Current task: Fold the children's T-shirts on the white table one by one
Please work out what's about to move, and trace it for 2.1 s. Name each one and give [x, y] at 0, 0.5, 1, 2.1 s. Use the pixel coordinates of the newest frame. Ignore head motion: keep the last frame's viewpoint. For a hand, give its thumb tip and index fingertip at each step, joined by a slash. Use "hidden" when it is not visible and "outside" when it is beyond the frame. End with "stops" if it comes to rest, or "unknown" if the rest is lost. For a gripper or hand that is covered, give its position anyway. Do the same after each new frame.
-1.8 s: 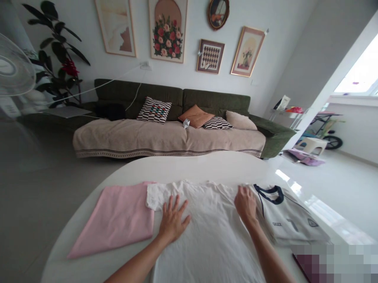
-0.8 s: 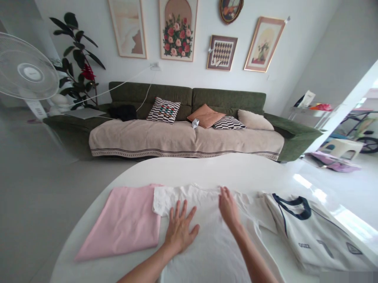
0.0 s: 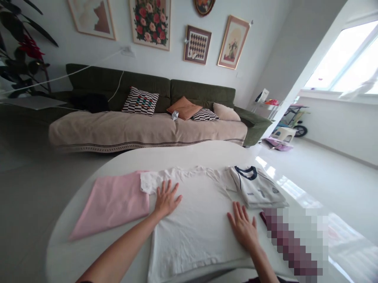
right hand: [226, 215]/[232, 204] [227, 260]/[235, 241] [183, 267]/[188, 244] [227, 228]/[232, 214]

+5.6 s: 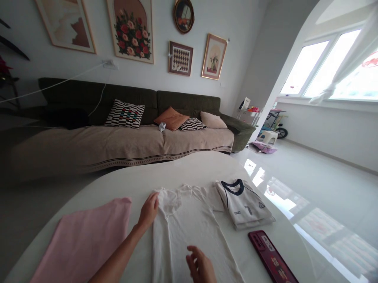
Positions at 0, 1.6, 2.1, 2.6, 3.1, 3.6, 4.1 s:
white children's T-shirt with colorful print: [190, 234] [192, 239] [190, 231] [187, 231] [181, 235] [181, 243] [182, 246]
left hand: [158, 198]/[161, 191] [164, 209]/[166, 198] [174, 216]/[176, 204] [174, 216]/[176, 204] [172, 216]/[175, 207] [172, 214]/[174, 211] [173, 197]/[175, 196]

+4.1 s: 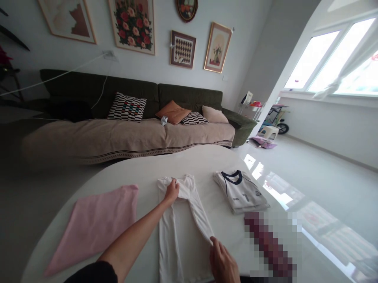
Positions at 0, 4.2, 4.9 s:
white children's T-shirt with colorful print: [184, 226] [178, 226] [175, 225]
left hand: [176, 185]/[177, 185] [168, 202]/[167, 204] [162, 205]/[162, 195]
right hand: [213, 250]/[207, 243] [195, 204]/[194, 201] [187, 206]/[186, 196]

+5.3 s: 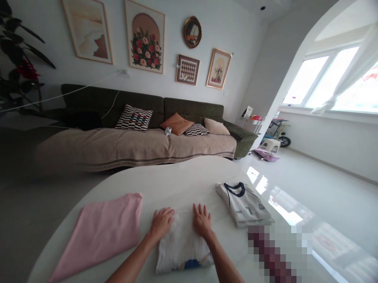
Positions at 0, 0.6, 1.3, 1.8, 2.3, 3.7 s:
white children's T-shirt with colorful print: [183, 242] [184, 213] [188, 238] [182, 243] stops
left hand: [171, 219]/[175, 211] [166, 208]/[167, 198] [177, 223]/[183, 216] [177, 274]/[179, 264] [190, 275]/[194, 251] [190, 274]/[195, 251]
right hand: [195, 217]/[193, 205] [209, 208]/[204, 204] outside/[153, 262] [224, 243]/[220, 241] [214, 238]/[215, 238] [207, 232]/[201, 229]

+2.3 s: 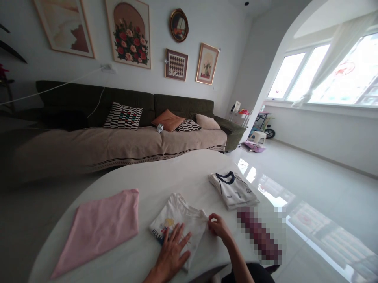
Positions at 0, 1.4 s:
right hand: [208, 222]/[209, 223] [202, 218]/[197, 216]

